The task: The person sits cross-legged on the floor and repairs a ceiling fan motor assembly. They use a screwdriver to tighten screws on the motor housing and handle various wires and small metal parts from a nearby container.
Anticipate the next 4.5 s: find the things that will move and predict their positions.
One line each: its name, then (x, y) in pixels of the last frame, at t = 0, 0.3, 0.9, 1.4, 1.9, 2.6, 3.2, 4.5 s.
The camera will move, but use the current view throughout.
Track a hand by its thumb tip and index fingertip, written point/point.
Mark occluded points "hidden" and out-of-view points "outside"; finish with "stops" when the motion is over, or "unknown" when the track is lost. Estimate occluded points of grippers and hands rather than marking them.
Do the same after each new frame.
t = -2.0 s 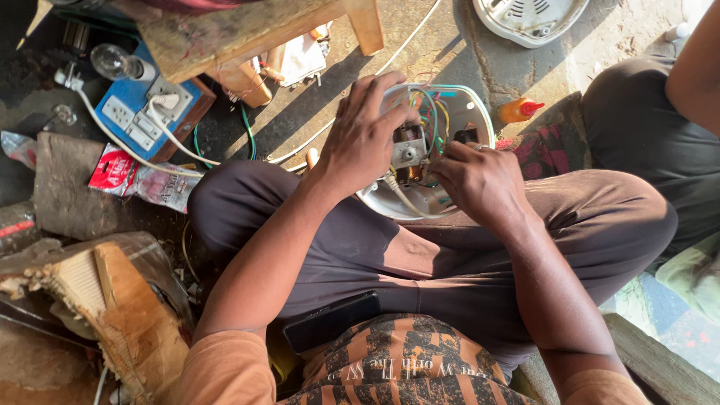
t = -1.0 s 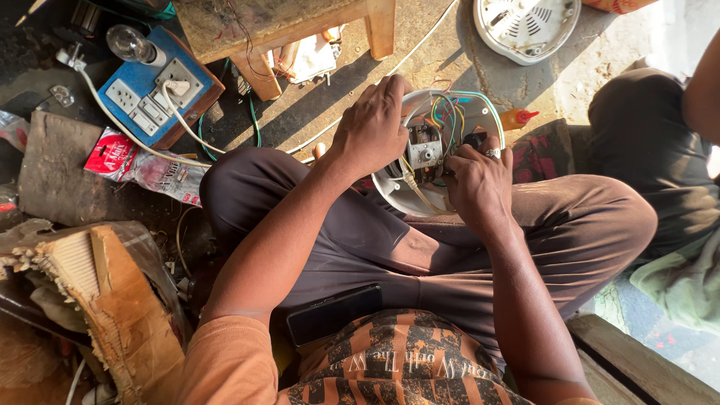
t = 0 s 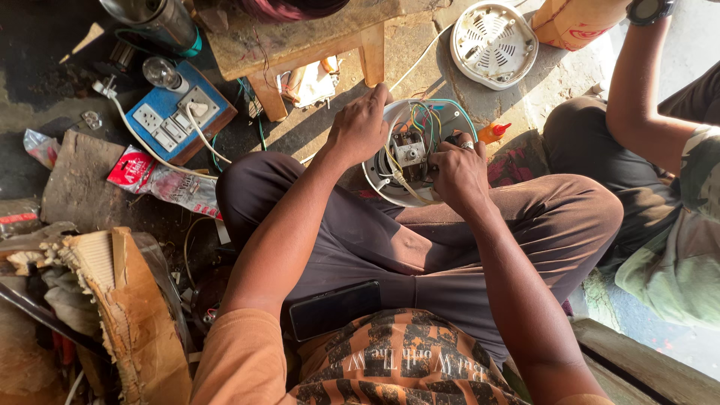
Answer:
left hand: (378, 117)/(380, 104) (379, 118)/(379, 106) (382, 118)/(382, 105) (383, 118)/(381, 104) (377, 117)/(378, 101) (372, 115)/(374, 102) (373, 117)/(375, 101) (413, 134)/(414, 134)
right hand: (435, 177)/(429, 167) (432, 179)/(430, 169) (437, 177)/(430, 170) (436, 180)/(432, 170) (455, 179)/(432, 176) (437, 172)/(437, 174) (435, 166)/(436, 171) (424, 166)/(430, 157)

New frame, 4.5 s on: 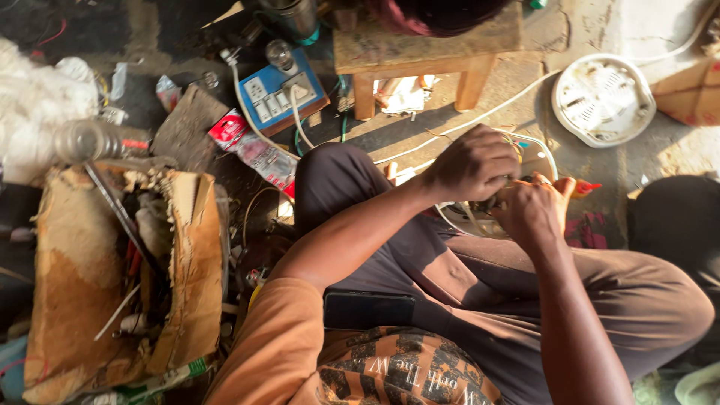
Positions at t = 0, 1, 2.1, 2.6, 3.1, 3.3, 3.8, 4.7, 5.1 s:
clear plastic jar of screws: (99, 142) (99, 142) (99, 142) (99, 142) (99, 142) (99, 142) (99, 142) (99, 142) (112, 151)
left hand: (506, 174)/(507, 174) (509, 162)/(506, 161) (517, 163)/(517, 165) (516, 163)/(515, 166) (508, 167)/(518, 154) (511, 157)/(515, 129) (505, 148)/(528, 118) outside (87, 157)/(64, 161)
right hand: (497, 210)/(507, 204) (502, 208)/(513, 202) (502, 198)/(530, 209) (502, 205)/(515, 201) (535, 183)/(537, 178) (590, 168)/(600, 163) (621, 155)/(607, 131) (181, 95)/(175, 124) (196, 92)/(181, 127)

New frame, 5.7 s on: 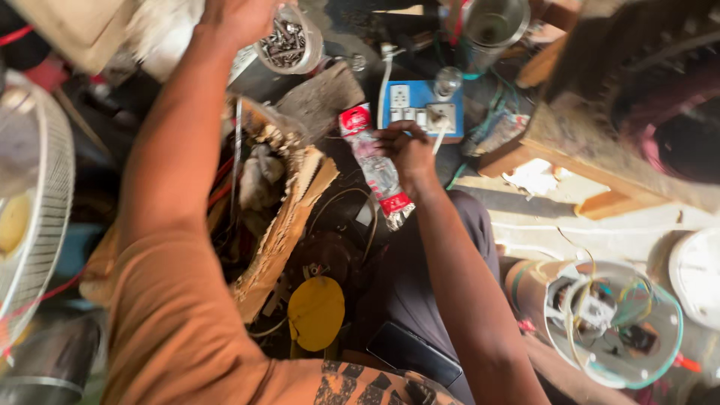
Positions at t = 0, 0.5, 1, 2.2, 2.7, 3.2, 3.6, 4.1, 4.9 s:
white motor housing with wires: (611, 323) (611, 323) (591, 347) (545, 271) (641, 340) stops
clear plastic jar of screws: (289, 43) (463, 187) (606, 304) outside outside outside (607, 381) (608, 399) (632, 395)
left hand: (264, 25)/(282, 7) (515, 141)/(558, 160) outside outside outside outside (712, 400)/(706, 397) outside outside/(689, 377)
right hand: (397, 142)/(392, 126) (497, 225)/(505, 221) (624, 390)/(603, 379) (533, 356)/(557, 341) (603, 398)/(692, 391) (623, 393)/outside (595, 372)/(676, 402) (618, 386)/(637, 383) (592, 381)/(622, 374)

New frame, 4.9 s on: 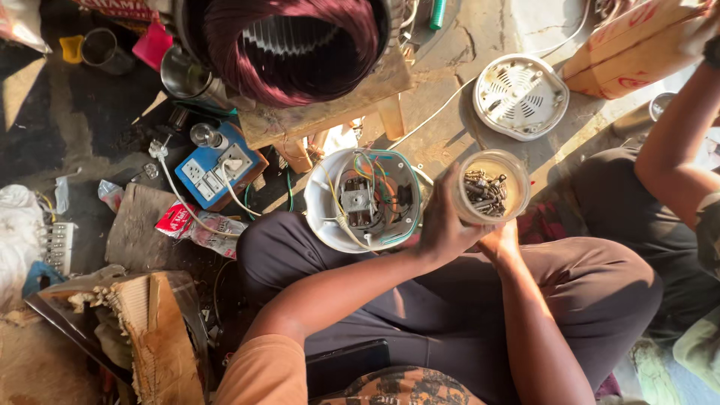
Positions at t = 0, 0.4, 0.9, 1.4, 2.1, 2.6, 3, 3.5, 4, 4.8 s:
clear plastic jar of screws: (492, 188) (489, 166) (474, 174) (474, 188) (460, 207) (468, 223) (464, 223) (474, 230) (473, 234) (473, 208)
brown cloth rag: (610, 9) (610, 9) hidden hidden (450, 121) (449, 85) (447, 151) (465, 157) (481, 58) (468, 118)
left hand: (500, 224)/(453, 162) (491, 202)/(446, 155) (490, 202)/(446, 166) (435, 183)/(470, 188) (446, 187)/(477, 193) (465, 205)/(486, 202) (472, 216)/(489, 203) (466, 202)/(492, 207) (470, 215)/(489, 211) (450, 187)/(485, 196)
right hand: (461, 210)/(471, 184) (466, 188)/(477, 163) (459, 194)/(482, 165) (453, 219)/(487, 169) (479, 123)/(484, 99) (491, 53)/(487, 49) (462, 130)/(456, 122) (468, 116)/(469, 111) (528, 23)/(533, 10) (491, 155)/(474, 121)

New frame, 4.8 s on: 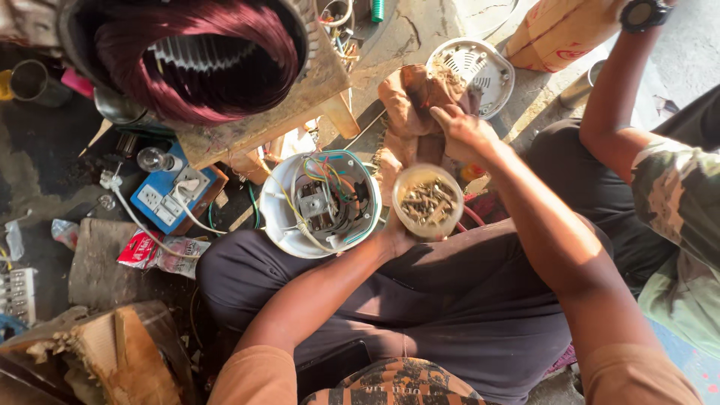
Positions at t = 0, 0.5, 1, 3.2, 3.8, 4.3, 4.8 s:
white motor housing with wires: (321, 204) (321, 204) (321, 204) (325, 196) (338, 197) (350, 188) (362, 197)
clear plastic jar of screws: (428, 201) (434, 183) (440, 183) (454, 83) (449, 88) stops
brown cloth rag: (414, 110) (383, 107) stops
left hand: (407, 181)/(442, 185) (397, 180)/(437, 207) (408, 190)/(426, 211) (301, 128)/(299, 122) (307, 157)/(317, 143) (294, 180)/(299, 159) (325, 185)/(301, 157)
right hand: (443, 144)/(422, 112) (423, 165)/(438, 150) (438, 151)/(423, 162) (404, 136)/(402, 134) (386, 152)/(392, 150) (411, 141)/(406, 139) (385, 187)/(380, 184)

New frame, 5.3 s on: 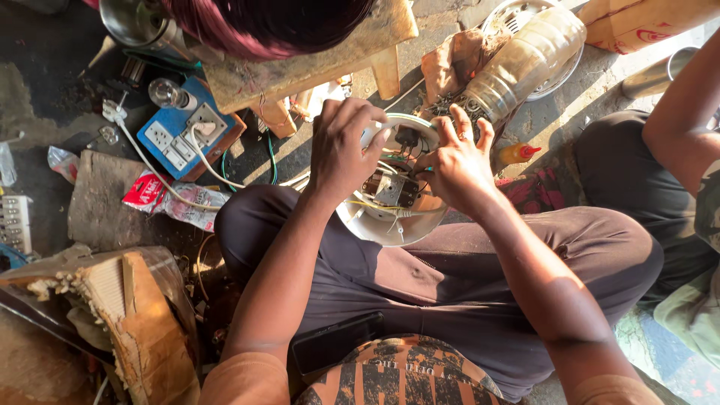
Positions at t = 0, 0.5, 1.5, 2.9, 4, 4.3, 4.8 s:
white motor housing with wires: (391, 180) (394, 181) (398, 160) hidden (412, 187) stops
left hand: (380, 138)/(377, 123) (373, 133)/(375, 118) (375, 112)/(373, 92) outside outside outside (440, 283)/(445, 232)
right hand: (422, 181)/(417, 171) (428, 174)/(414, 172) (428, 153)/(442, 138) (98, 368)/(54, 365) outside (410, 196)/(396, 185) (557, 150)/(556, 129)

